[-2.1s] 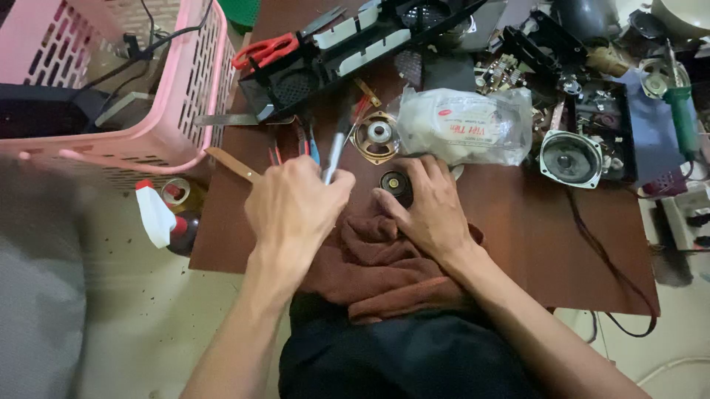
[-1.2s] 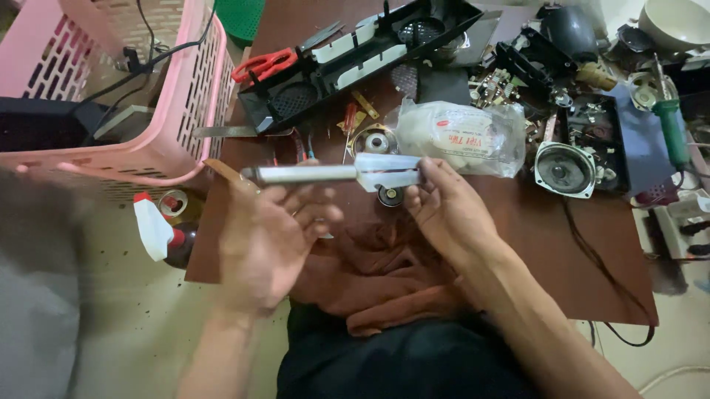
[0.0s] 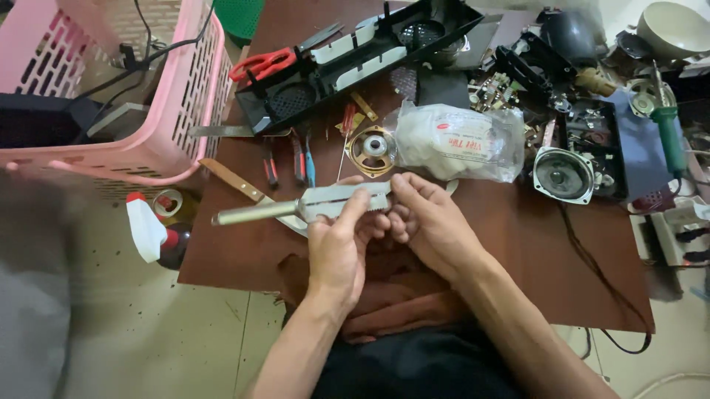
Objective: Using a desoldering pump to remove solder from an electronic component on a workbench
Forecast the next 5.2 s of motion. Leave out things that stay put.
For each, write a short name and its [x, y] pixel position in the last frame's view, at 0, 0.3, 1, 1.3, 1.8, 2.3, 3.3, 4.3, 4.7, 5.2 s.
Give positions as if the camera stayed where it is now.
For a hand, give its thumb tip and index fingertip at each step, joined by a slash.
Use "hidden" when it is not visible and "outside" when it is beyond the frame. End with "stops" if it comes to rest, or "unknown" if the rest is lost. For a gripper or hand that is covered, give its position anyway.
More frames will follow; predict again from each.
steel peeler with tubular handle: [302, 206] [285, 206] [294, 218] [299, 218] [299, 216] [294, 205] [309, 218] [313, 224] [312, 213] [315, 207]
left hand: [366, 192]/[362, 176] [360, 195]/[353, 182] [360, 192]/[359, 187] [370, 195]/[362, 189] [368, 195]/[364, 191] [356, 188]/[352, 183] [370, 202]/[367, 198] [371, 203]/[368, 201] [371, 196]/[371, 198] [378, 201]/[375, 201]
right hand: [394, 178]/[389, 191] [394, 187]/[390, 197] [385, 199]/[385, 190] [386, 197]/[386, 190] [386, 197]/[389, 193] [386, 208]/[391, 173] [384, 212]/[391, 183] [392, 217]/[391, 183] stops

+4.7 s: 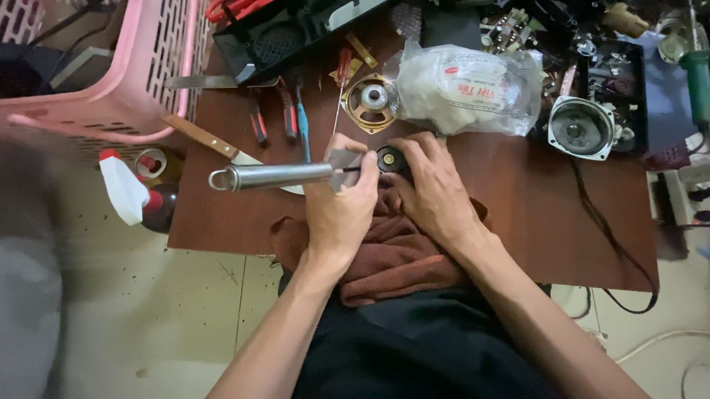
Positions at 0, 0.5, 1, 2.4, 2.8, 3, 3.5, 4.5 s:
steel peeler with tubular handle: [304, 173] [308, 166] [311, 162] [285, 172] [286, 170] [304, 187] [312, 188] [291, 179]
left hand: [370, 154]/[370, 155] [378, 159]/[375, 159] [367, 154]/[368, 151] [358, 155]/[355, 153] [362, 156]/[360, 154] stops

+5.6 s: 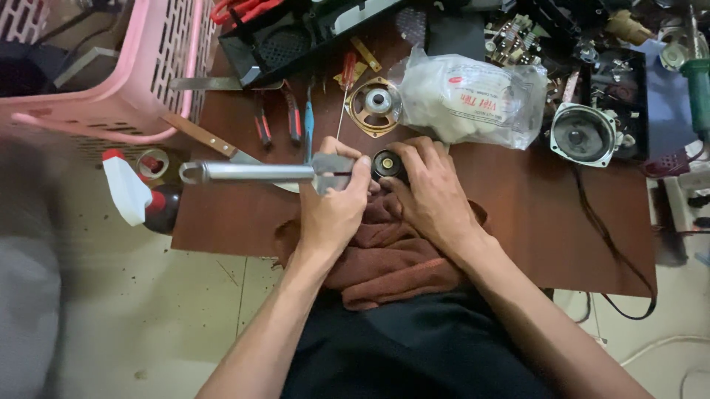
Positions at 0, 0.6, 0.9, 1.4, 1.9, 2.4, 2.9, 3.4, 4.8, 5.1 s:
steel peeler with tubular handle: [288, 173] [293, 172] [290, 172] [296, 185] [290, 180] [283, 167] [285, 155] [287, 169] [283, 172] [279, 176]

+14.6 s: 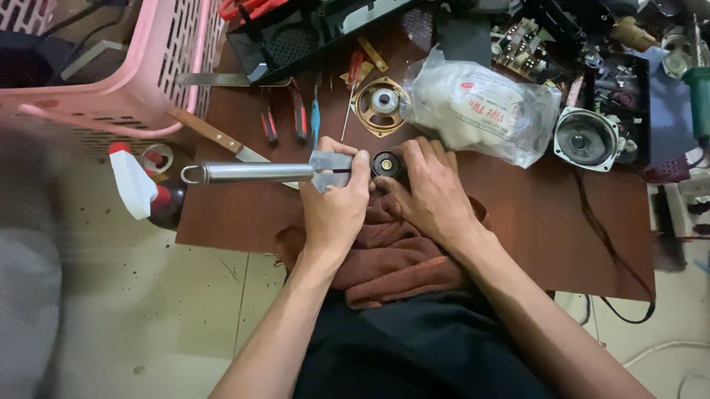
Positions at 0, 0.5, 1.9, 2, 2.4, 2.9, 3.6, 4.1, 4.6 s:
steel peeler with tubular handle: [287, 172] [297, 180] [314, 192] [296, 188] [308, 191] [297, 188] [293, 187] [297, 188] [291, 179]
left hand: [358, 154]/[356, 156] [357, 162]/[357, 165] [364, 163]/[361, 165] [363, 159]/[358, 161] [364, 164]/[360, 166] [366, 161]/[366, 166] [364, 158]/[360, 161] [362, 164]/[360, 166] [360, 159]/[356, 159]
right hand: [383, 182]/[394, 152] [385, 183]/[396, 154] [384, 186]/[406, 159] [382, 186]/[407, 159] [384, 188]/[407, 161] [380, 186]/[408, 160] [380, 185]/[408, 161] [377, 185]/[406, 160] [384, 184]/[401, 153]

